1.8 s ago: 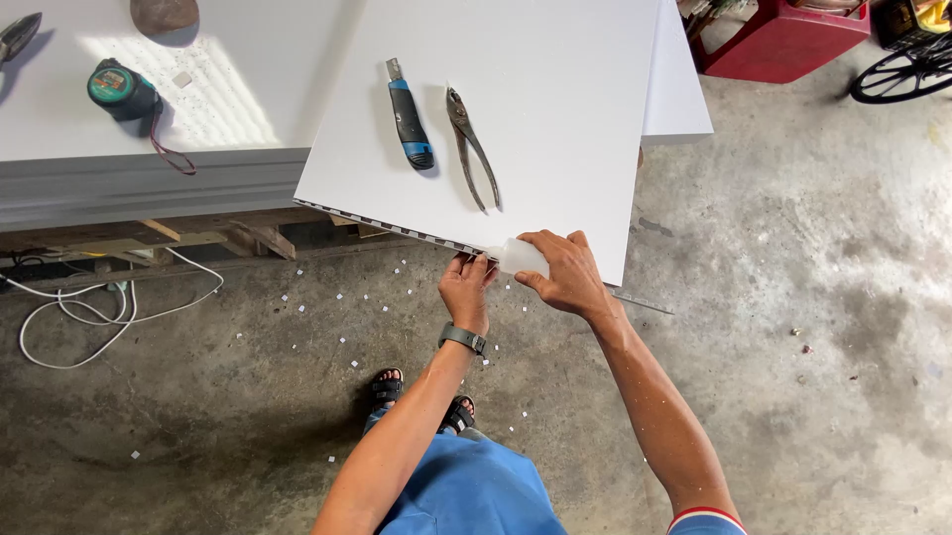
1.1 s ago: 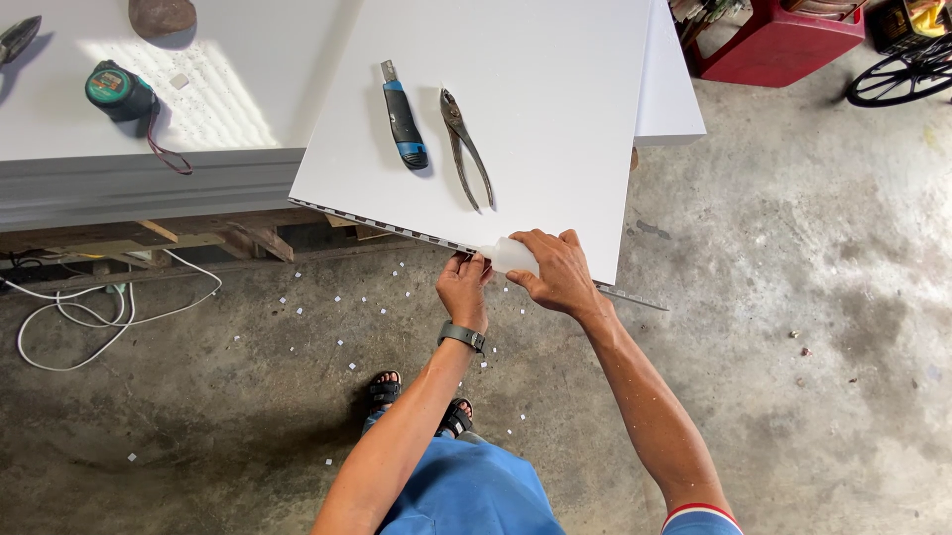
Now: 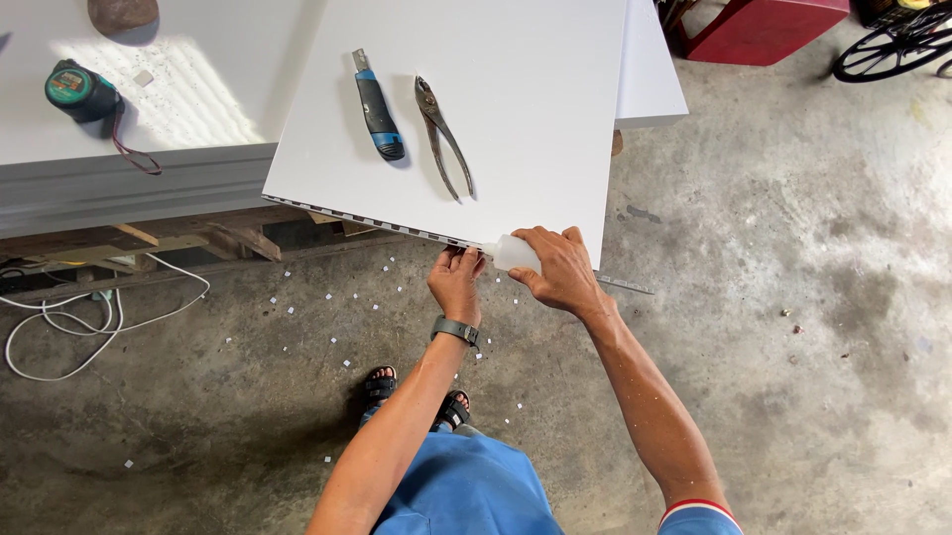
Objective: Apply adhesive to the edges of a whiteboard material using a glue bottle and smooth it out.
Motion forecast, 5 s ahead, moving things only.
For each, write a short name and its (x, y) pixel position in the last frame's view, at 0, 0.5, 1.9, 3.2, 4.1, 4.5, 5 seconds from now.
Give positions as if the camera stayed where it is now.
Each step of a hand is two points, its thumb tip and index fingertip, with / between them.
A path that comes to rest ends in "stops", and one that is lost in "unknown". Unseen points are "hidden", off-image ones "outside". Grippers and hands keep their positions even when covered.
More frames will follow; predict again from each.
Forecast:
translucent white glue bottle: (516, 254) (525, 258) (540, 265) (565, 272) (579, 279) (582, 279) (594, 281)
thin notched edge strip: (455, 244) (451, 242) (443, 239) (439, 236) stops
right hand: (508, 275)/(515, 240) (518, 279)/(524, 246) (533, 283)/(539, 250) (557, 292)/(563, 258) (572, 298)/(579, 265) (574, 297)/(582, 263) (588, 304)/(596, 269)

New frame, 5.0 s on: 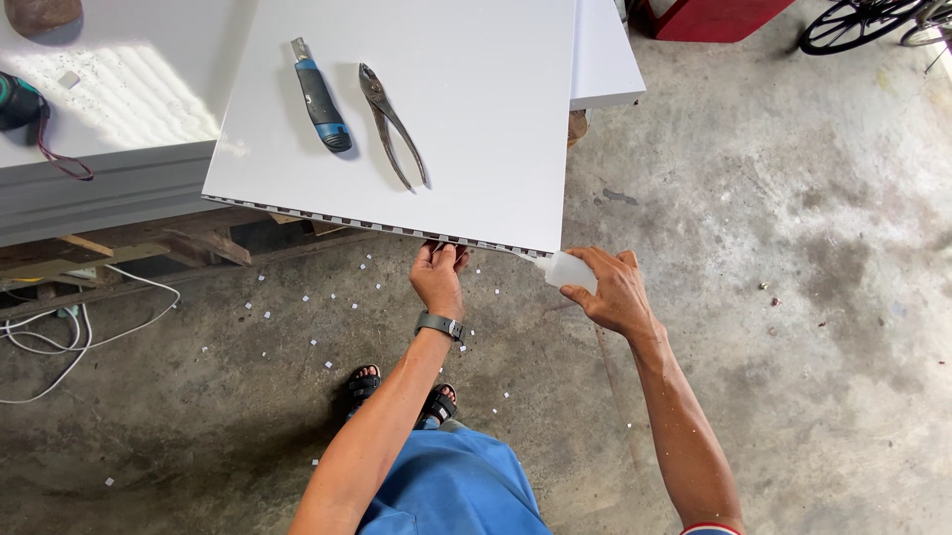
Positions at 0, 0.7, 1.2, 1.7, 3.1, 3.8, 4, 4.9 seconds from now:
translucent white glue bottle: (567, 270) (571, 272) (585, 277) (587, 279) (598, 285) (608, 287) (608, 290) (616, 294)
thin notched edge strip: (405, 233) (401, 233) (400, 232) (398, 231) (393, 228) (393, 227) (390, 224) (380, 226)
right hand: (562, 293)/(569, 258) (566, 293)/(571, 258) (577, 299)/(586, 262) (579, 300)/(587, 263) (588, 304)/(598, 270) (596, 310)/(608, 273) (595, 309)/(608, 274) (602, 314)/(615, 280)

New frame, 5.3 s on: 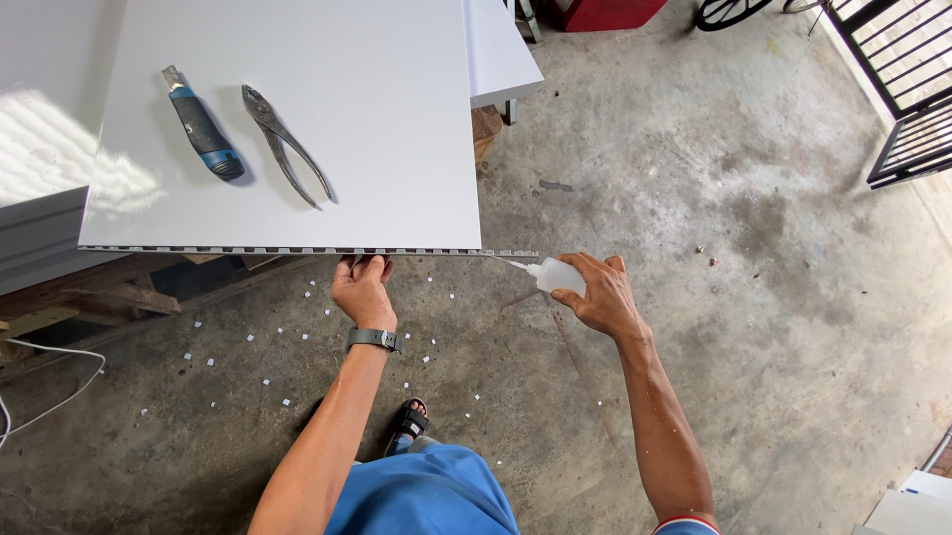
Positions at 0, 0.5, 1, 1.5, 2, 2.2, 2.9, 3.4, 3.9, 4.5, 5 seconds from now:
translucent white glue bottle: (559, 276) (561, 274) (465, 177) (465, 159) stops
thin notched edge strip: (309, 253) (313, 252) (331, 255) (350, 258) (358, 265) (358, 269) (352, 270) (343, 271) (338, 272) (348, 269) (352, 266)
left hand: (377, 257)/(365, 247) (378, 258)/(368, 247) (376, 257)/(372, 249) (372, 260)/(382, 257) (348, 280)/(383, 274) (356, 277)/(378, 275) (221, 286)/(173, 231) (215, 289)/(171, 239) (184, 295)/(172, 248) (178, 279)/(180, 235) (165, 281)/(168, 238)
right hand: (552, 299)/(559, 264) (554, 299)/(561, 260) (450, 196)/(473, 157) (420, 193)/(482, 156) (315, 286)/(330, 232) (309, 283)/(329, 240) (302, 281)/(329, 241) (305, 279)/(332, 244) (307, 280)/(334, 248) (282, 279)/(338, 240) (379, 270)/(425, 225)

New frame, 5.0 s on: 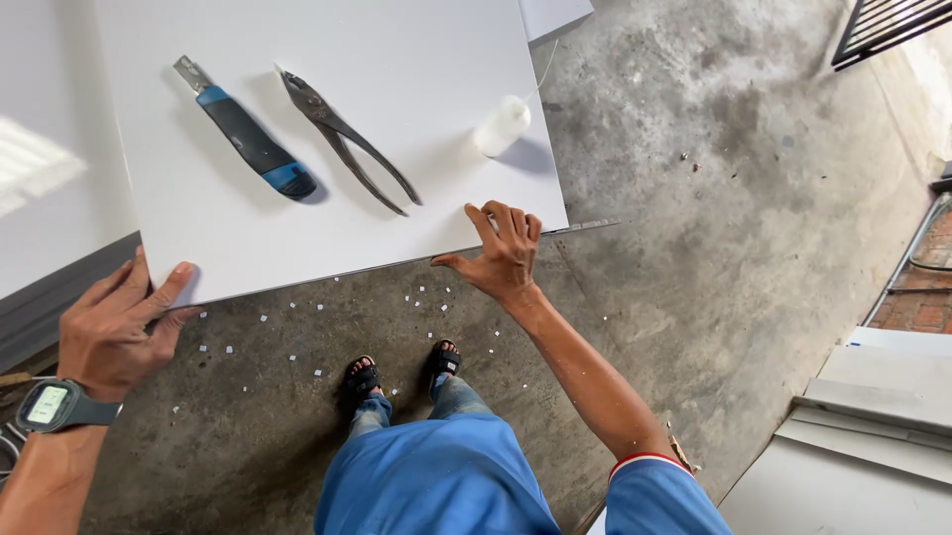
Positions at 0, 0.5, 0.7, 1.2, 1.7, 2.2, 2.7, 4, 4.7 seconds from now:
thin notched edge strip: (399, 265) (385, 267) (380, 273) (417, 269) (442, 266) (444, 269) (429, 262) (415, 253) (432, 256)
left hand: (197, 311)/(191, 264) (175, 323)/(169, 286) (154, 333)/(155, 300) (201, 322)/(193, 289) (407, 276)/(348, 229) (407, 277)/(349, 232) (399, 267)/(346, 229) (389, 259)/(373, 227) (427, 253)/(405, 218)
right hand: (430, 266)/(469, 210) (499, 244)/(539, 185) (508, 246)/(539, 189) (552, 243)/(559, 198) (559, 243)/(568, 203) (434, 277)/(449, 233) (421, 261)/(438, 235) (510, 245)/(540, 188) (522, 249)/(544, 205)

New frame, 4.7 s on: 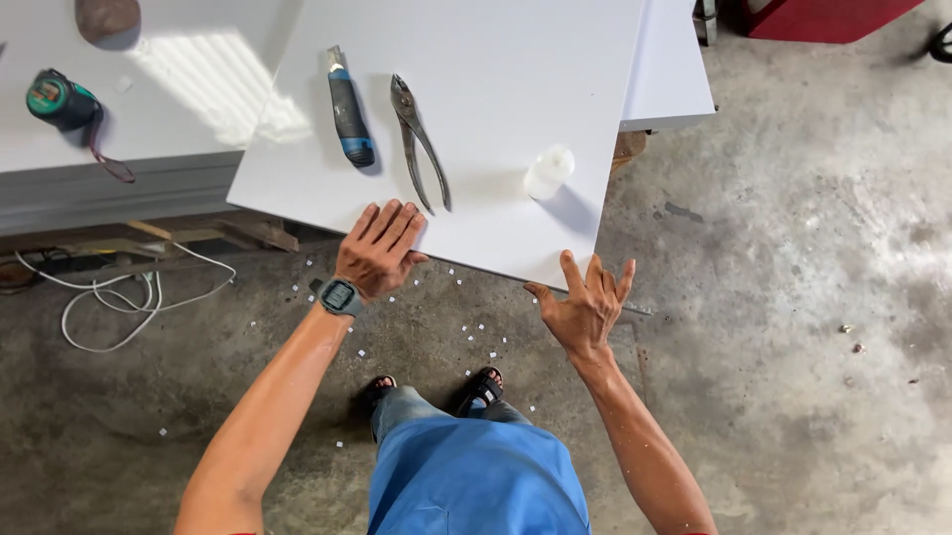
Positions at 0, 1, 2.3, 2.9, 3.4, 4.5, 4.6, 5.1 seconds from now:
translucent white glue bottle: (549, 172) (549, 172) (584, 193) (663, 215) (649, 230) (667, 231) (668, 231) (658, 211)
thin notched edge strip: (439, 260) (453, 304) stops
left hand: (427, 252)/(421, 214) (239, 252)/(227, 202) (567, 323)/(559, 262) (556, 341)/(537, 280) (566, 333)/(536, 274) (565, 327)/(532, 274) stops
right hand: (522, 287)/(563, 255) (544, 307)/(555, 261) (558, 239)/(545, 181) (643, 250)/(614, 230) (630, 256)/(604, 239) (640, 258)/(614, 239) (640, 258)/(614, 239) (630, 240)/(611, 213)

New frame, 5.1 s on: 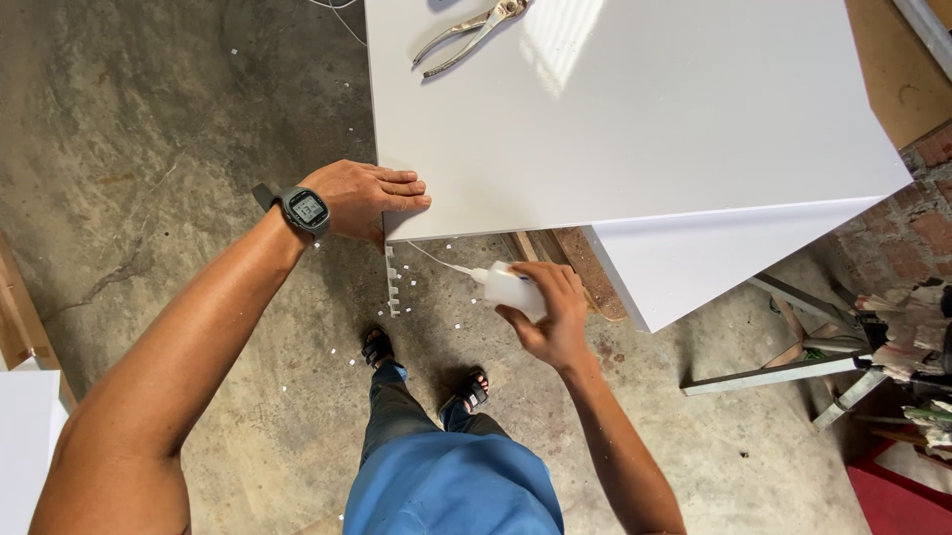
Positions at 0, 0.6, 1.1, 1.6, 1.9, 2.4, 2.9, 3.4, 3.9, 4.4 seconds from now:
translucent white glue bottle: (513, 288) (550, 257) (554, 97) (576, 116) stops
left hand: (385, 255)/(427, 205) (383, 262)/(426, 206) (398, 269)/(428, 219) (392, 266)/(424, 226) (371, 181)/(392, 129) (361, 114)/(393, 51) (363, 110)/(397, 59) (372, 100)/(399, 70) (378, 84)/(411, 41) (381, 81)/(406, 27)
right hand: (498, 307)/(515, 268) (529, 260)/(586, 244) (551, 108)/(604, 107) (377, 280)/(435, 226) (380, 286)/(426, 234) (380, 295)/(411, 247) (382, 294)/(412, 249) (387, 302)/(414, 257) (385, 290)/(415, 244) (383, 261)/(427, 216)

